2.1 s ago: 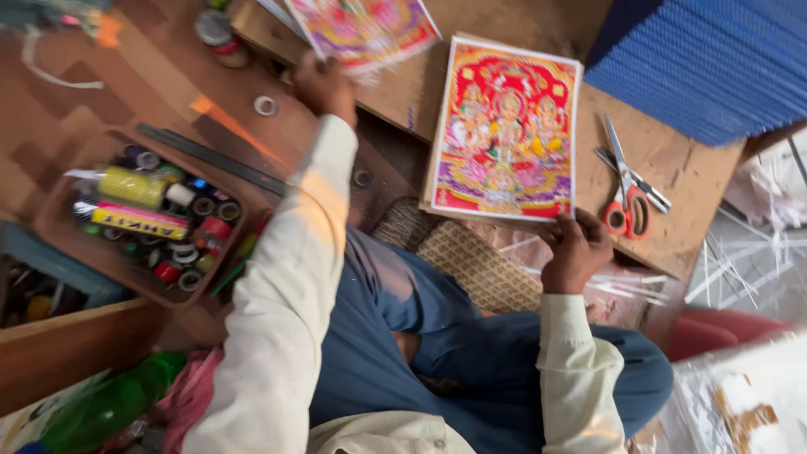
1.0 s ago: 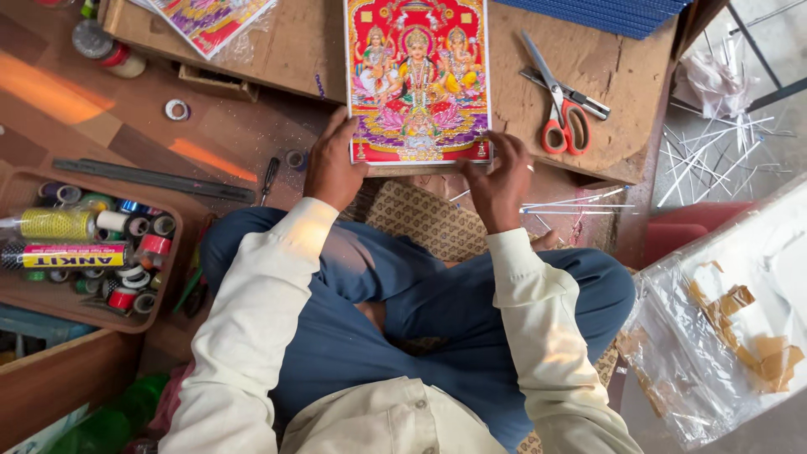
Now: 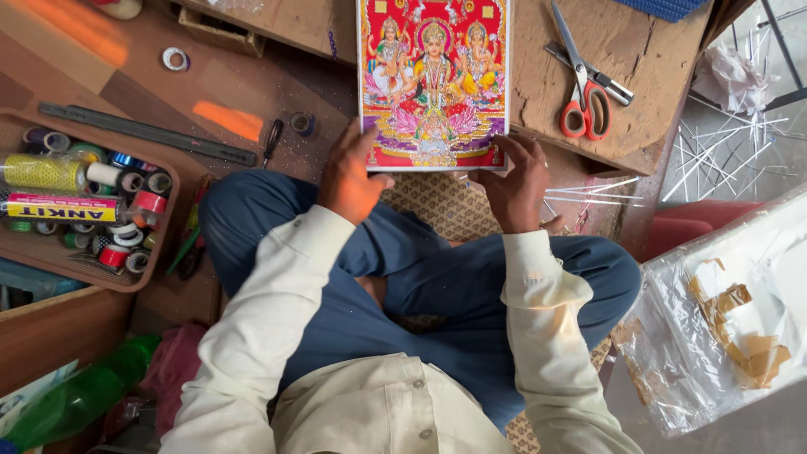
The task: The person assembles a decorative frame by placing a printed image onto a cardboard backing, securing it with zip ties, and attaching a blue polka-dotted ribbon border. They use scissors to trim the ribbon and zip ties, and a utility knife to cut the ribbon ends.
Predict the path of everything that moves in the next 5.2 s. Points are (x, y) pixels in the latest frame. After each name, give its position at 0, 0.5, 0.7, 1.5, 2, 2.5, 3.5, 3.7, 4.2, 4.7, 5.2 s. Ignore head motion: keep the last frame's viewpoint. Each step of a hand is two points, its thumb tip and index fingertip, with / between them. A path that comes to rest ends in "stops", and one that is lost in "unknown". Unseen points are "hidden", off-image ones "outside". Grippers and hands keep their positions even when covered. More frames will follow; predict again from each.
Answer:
colorful deity print: (434, 78) (444, 80) (443, 82) (434, 79) (427, 74) (411, 72) (397, 81) (410, 71) (389, 84) (381, 92) (388, 109)
orange-handled scissors: (581, 83) (581, 83) (581, 83) (581, 83) (581, 83) (559, 99) (560, 125) (560, 125) (548, 108) (473, 224) (435, 255)
left hand: (389, 179)/(375, 122) (386, 179)/(382, 137) (382, 178)/(379, 138) (378, 174)/(368, 138) (365, 165)/(356, 127) (333, 126)/(323, 115) (333, 143)/(317, 136) (377, 158)/(379, 156) (367, 158)/(360, 152) (418, 170)/(418, 164) (428, 184)/(428, 176)
right hand: (472, 177)/(497, 139) (478, 184)/(501, 146) (475, 184)/(501, 146) (468, 181)/(490, 150) (452, 182)/(479, 154) (552, 129)/(568, 120) (440, 189)/(454, 167) (455, 175)/(475, 154) (539, 145)/(565, 131) (496, 239)/(467, 244) (432, 278)/(426, 256)

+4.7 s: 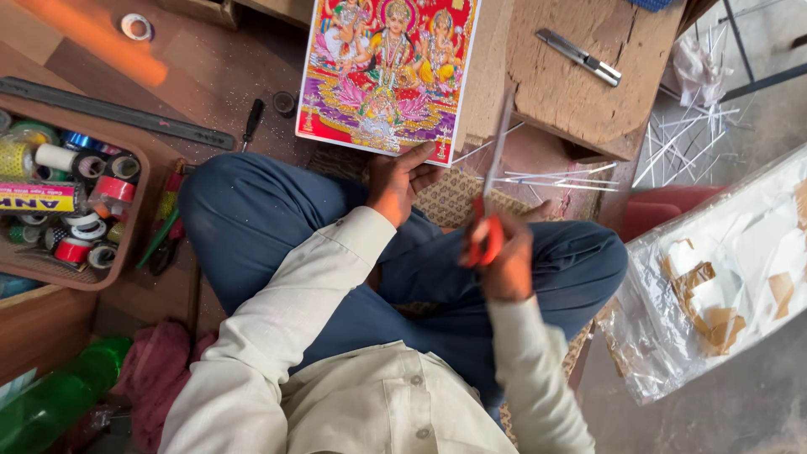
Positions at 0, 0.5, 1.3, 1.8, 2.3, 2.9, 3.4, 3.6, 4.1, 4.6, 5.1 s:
colorful deity print: (388, 63) (397, 80) (401, 78) (402, 79) (415, 86) (425, 87) (427, 87) (426, 87) (434, 93) (440, 93) (443, 97)
orange-handled scissors: (489, 195) (452, 228) (452, 225) (452, 228) (461, 216) (471, 200) (471, 200) (470, 200) (483, 186) (491, 179) (498, 175)
left hand: (426, 145)/(425, 139) (437, 159)/(435, 151) (437, 161)/(434, 152) (438, 164)/(434, 155) (444, 172)/(443, 163) (446, 180)/(441, 166) (448, 183)/(439, 168) (448, 184)/(439, 172) (452, 192)/(443, 174) (454, 194)/(447, 167) (458, 200)/(454, 170)
right hand: (509, 211)/(476, 219) (447, 251)/(434, 232) (436, 251)/(435, 230) (435, 250)/(434, 229) (444, 232)/(441, 214) (460, 210)/(448, 204) (460, 207)/(447, 208) (457, 208)/(445, 210) (474, 194)/(461, 193) (484, 187)/(469, 194) (491, 180)/(478, 189)

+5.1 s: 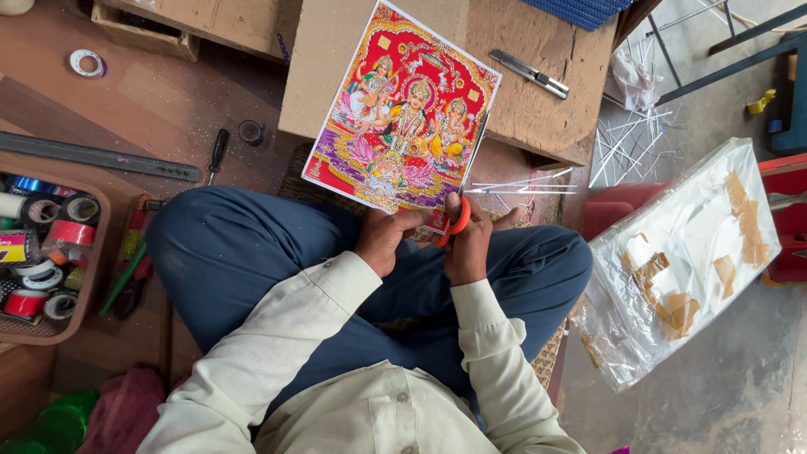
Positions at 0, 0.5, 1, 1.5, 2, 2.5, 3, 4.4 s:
colorful deity print: (405, 119) (407, 121) (410, 122) (366, 84) (373, 75) (378, 58) (382, 56) (387, 64)
orange-handled scissors: (463, 189) (471, 172) (485, 152) (538, 123) (536, 83) (534, 92) stops
left hand: (427, 215)/(421, 187) (427, 218)/(419, 186) (428, 221)/(422, 191) (405, 176)/(400, 172) (339, 188)/(332, 133) (315, 149)/(305, 89) (316, 138)/(306, 87) (334, 160)/(329, 123)
right hand: (457, 194)/(445, 203) (467, 174)/(452, 178) (482, 152)/(467, 172) (516, 122)/(532, 123) (526, 109)/(542, 83) (418, 174)/(429, 132) (417, 163)/(427, 135) (440, 163)/(444, 132)

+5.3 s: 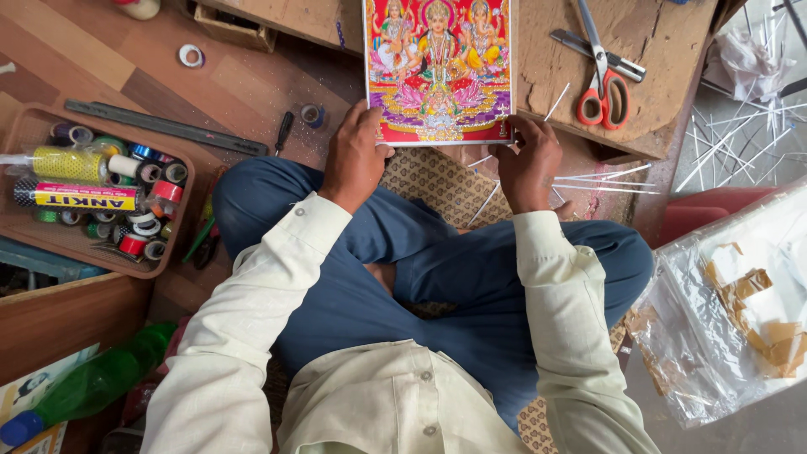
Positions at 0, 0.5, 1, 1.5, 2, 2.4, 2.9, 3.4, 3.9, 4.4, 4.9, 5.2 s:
clear plastic sheet: hidden hidden hidden hidden hidden hidden (726, 337) (637, 343) (585, 231) (443, 76) (433, 59) (434, 68)
taped plastic bag of sheets: (731, 309) (731, 309) (731, 309) outside outside outside (797, 295) (720, 300) stops
left hand: (387, 149)/(378, 108) (412, 175)/(398, 142) (624, 328)/(655, 320) (650, 318)/(650, 313) (695, 335)/(708, 331) (708, 330)/(719, 326) (719, 326)/(734, 320) (658, 296)/(660, 267) (512, 211)/(512, 208) (385, 24)/outside (370, 44)/(359, 15) (381, 124)/(362, 77)
right hand: (493, 149)/(510, 119) (518, 159)/(561, 128) (634, 364)/(628, 359) (617, 338)/(630, 333) outside outside (733, 292)/(754, 292) (601, 366)/(611, 360) (462, 332)/(493, 326) (524, 109)/(527, 94) (510, 96)/(520, 85) (504, 110)/(524, 88)

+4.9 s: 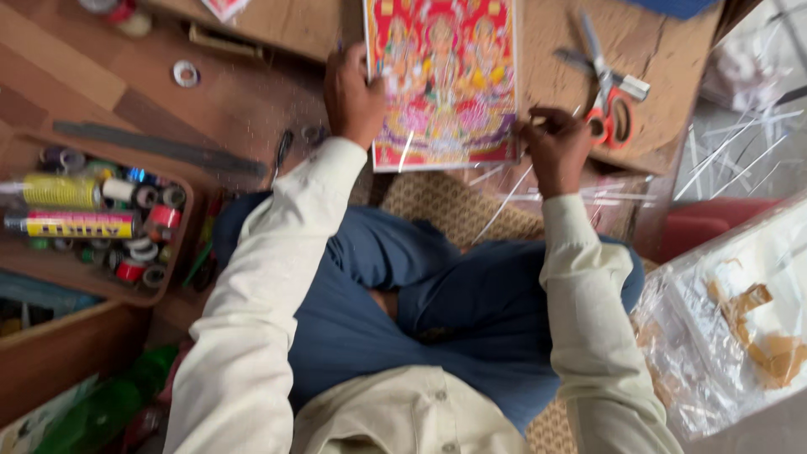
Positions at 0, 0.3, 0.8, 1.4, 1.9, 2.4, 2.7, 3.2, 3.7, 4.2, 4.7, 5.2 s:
colorful deity print: (443, 78) (443, 78) (442, 96) (443, 90) (442, 89) (442, 87) (441, 86) (443, 92) stops
clear plastic sheet: (443, 86) (443, 100) (441, 107) (441, 98) (441, 95) (442, 92) (441, 91) (443, 96) stops
blue polka-dot ribbon roll: (311, 134) (311, 134) (311, 134) (311, 134) (311, 134) (311, 134) (311, 134) (311, 134) (311, 134) (311, 134) (315, 117) (436, 218)
left hand: (379, 72)/(368, 43) (391, 153)/(373, 108) (384, 174)/(381, 143) (386, 172)/(379, 138) (387, 173)/(381, 140) (384, 169)/(379, 138) (385, 167)/(374, 121) (385, 165)/(370, 117) (378, 169)/(344, 119) (303, 144)/(299, 117) (311, 123)/(306, 113) (427, 234)/(424, 217)
right hand: (520, 123)/(530, 112) (514, 137)/(534, 115) (493, 168)/(515, 124) (495, 177)/(510, 126) (493, 176)/(509, 124) (493, 174)/(509, 124) (491, 172)/(508, 122) (493, 172)/(508, 123) (510, 167)/(538, 132) (422, 234)/(423, 209) (418, 235)/(420, 208) (454, 232)/(443, 206)

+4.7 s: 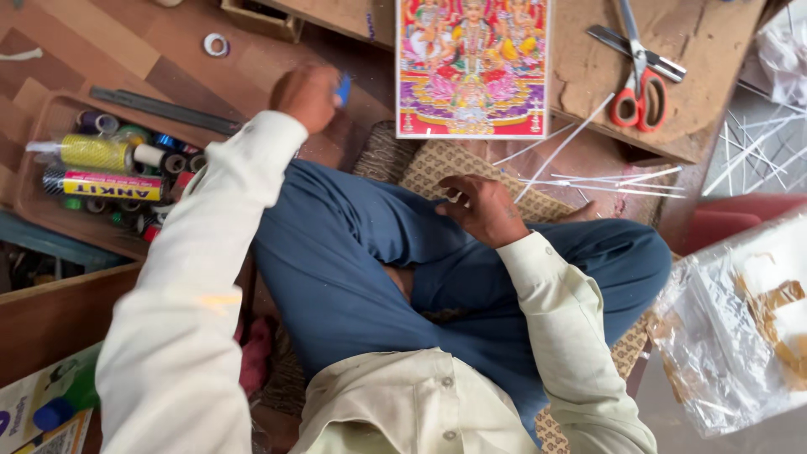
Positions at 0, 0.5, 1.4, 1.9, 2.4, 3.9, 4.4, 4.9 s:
blue polka-dot ribbon roll: (340, 90) (460, 194) (412, 179) (378, 158) (374, 148) (382, 147) (384, 148) (386, 153)
left hand: (337, 95)/(333, 84) (450, 206)/(448, 189) (435, 188)/(412, 184) (402, 153)/(388, 153) (403, 143)/(394, 139) (402, 136)/(392, 131) (402, 137)/(397, 136) (404, 139)/(400, 142)
right hand: (439, 211)/(442, 184) (477, 204)/(466, 180) (514, 158)/(516, 160) (540, 150)/(538, 157) (545, 145)/(542, 153) (548, 139)/(548, 152) (546, 138)/(546, 150) (550, 139)/(555, 137)

